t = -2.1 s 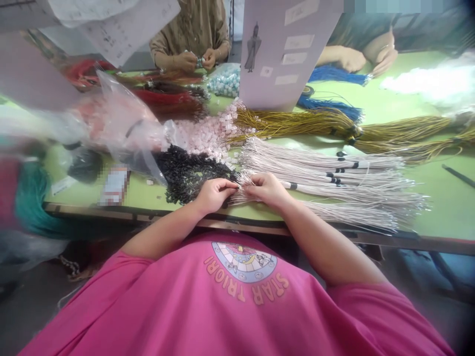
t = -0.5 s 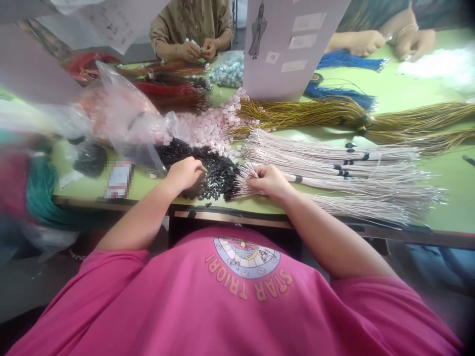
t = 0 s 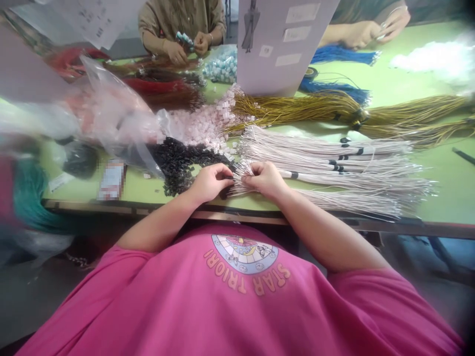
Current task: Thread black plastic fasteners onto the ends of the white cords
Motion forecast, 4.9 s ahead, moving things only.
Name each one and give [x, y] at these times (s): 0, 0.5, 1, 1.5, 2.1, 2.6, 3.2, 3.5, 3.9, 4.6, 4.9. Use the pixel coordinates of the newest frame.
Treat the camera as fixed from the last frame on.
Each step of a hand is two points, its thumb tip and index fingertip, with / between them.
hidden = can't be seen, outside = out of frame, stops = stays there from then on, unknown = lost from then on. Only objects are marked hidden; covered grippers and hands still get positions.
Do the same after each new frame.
left hand: [234, 182]/[231, 178] [238, 182]/[232, 178] [239, 183]/[233, 180] [233, 182]/[231, 180] [198, 170]/[197, 167] [232, 175]/[229, 171] [233, 177]/[230, 175] [234, 176]/[230, 174] [237, 180]/[233, 179] [190, 173]/[194, 171] [193, 174]/[194, 172]

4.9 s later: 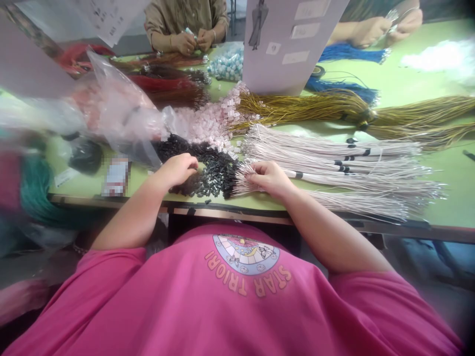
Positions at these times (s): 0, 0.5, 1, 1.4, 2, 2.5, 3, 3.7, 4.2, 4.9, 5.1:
black plastic fastener: hidden hidden hidden hidden hidden hidden hidden hidden [204, 165] [235, 176] [239, 178]
left hand: [197, 171]/[198, 170] [237, 178]/[236, 174] [237, 178]/[237, 175] [239, 179]/[241, 178] [240, 181]/[241, 178] [233, 178]/[236, 176] [193, 173]/[195, 171] [196, 169]/[199, 168] [204, 169]/[207, 167] [235, 178]/[236, 176] [237, 180]/[238, 178]

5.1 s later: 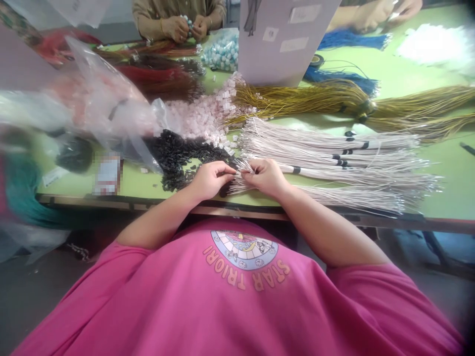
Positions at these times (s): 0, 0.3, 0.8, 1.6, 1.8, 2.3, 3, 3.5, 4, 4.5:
black plastic fastener: hidden hidden hidden hidden hidden hidden hidden hidden [210, 164] [232, 170]
left hand: [234, 176]/[235, 174] [235, 176]/[237, 175] [196, 165]/[199, 163] [234, 172]/[234, 169] [234, 171]/[233, 168] [233, 173]/[233, 168] [238, 175]/[238, 172] [191, 167]/[193, 167] [209, 167]/[210, 163] [231, 172]/[232, 170]
right hand: [244, 174]/[251, 180] [242, 174]/[251, 181] [246, 174]/[243, 174] [245, 171]/[244, 175] [245, 172]/[246, 175] [245, 171]/[247, 175] [243, 173]/[246, 177] [245, 171]/[247, 171] [242, 172]/[245, 177] [245, 172]/[251, 179]

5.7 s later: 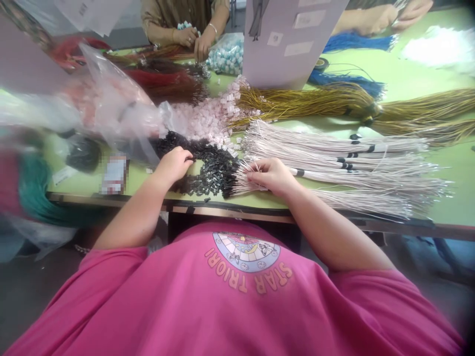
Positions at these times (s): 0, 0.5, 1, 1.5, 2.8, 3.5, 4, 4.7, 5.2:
left hand: [191, 161]/[193, 159] [199, 167]/[200, 165] [233, 173]/[235, 170] [235, 174]/[238, 173] [194, 165]/[197, 160] [237, 181]/[232, 171] [234, 174]/[239, 171] [238, 180]/[240, 178] [224, 173]/[227, 172]
right hand: [247, 176]/[245, 176] [251, 178]/[251, 179] [248, 174]/[253, 181] [246, 174]/[253, 182] [250, 177]/[248, 180] [249, 176]/[248, 180] [247, 174]/[253, 182] [245, 175]/[252, 185] [245, 176]/[245, 178]

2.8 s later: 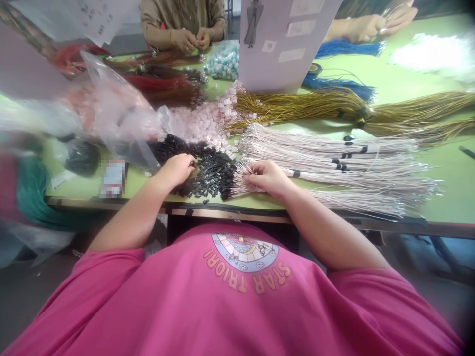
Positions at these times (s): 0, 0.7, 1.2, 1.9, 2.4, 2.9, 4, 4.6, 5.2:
left hand: [193, 167]/[196, 163] [234, 182]/[230, 173] [232, 176]/[237, 172] [236, 182]/[238, 180] [222, 175]/[225, 173] [199, 166]/[203, 164] [231, 179]/[233, 178] [224, 177]/[226, 174] [204, 165]/[206, 163]

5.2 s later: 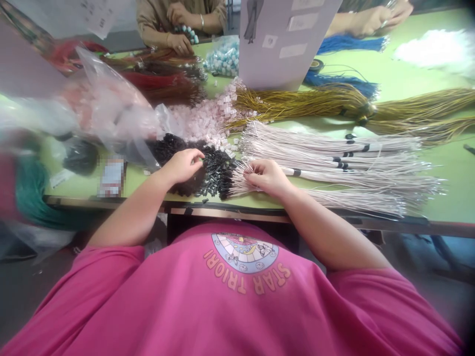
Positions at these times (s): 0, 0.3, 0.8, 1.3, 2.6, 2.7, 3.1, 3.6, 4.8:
black plastic fastener: [203, 159] [228, 173] [232, 171] [236, 173] hidden hidden hidden hidden hidden
black plastic fastener: hidden hidden hidden hidden hidden [202, 163] [231, 171] [233, 171] hidden
left hand: [203, 164]/[205, 162] [227, 177]/[229, 174] [232, 173]/[232, 171] [234, 175]/[236, 173] [197, 165]/[200, 166] [200, 166]/[202, 165] [232, 173]/[233, 171] [234, 173]/[234, 172] [190, 169]/[192, 169]

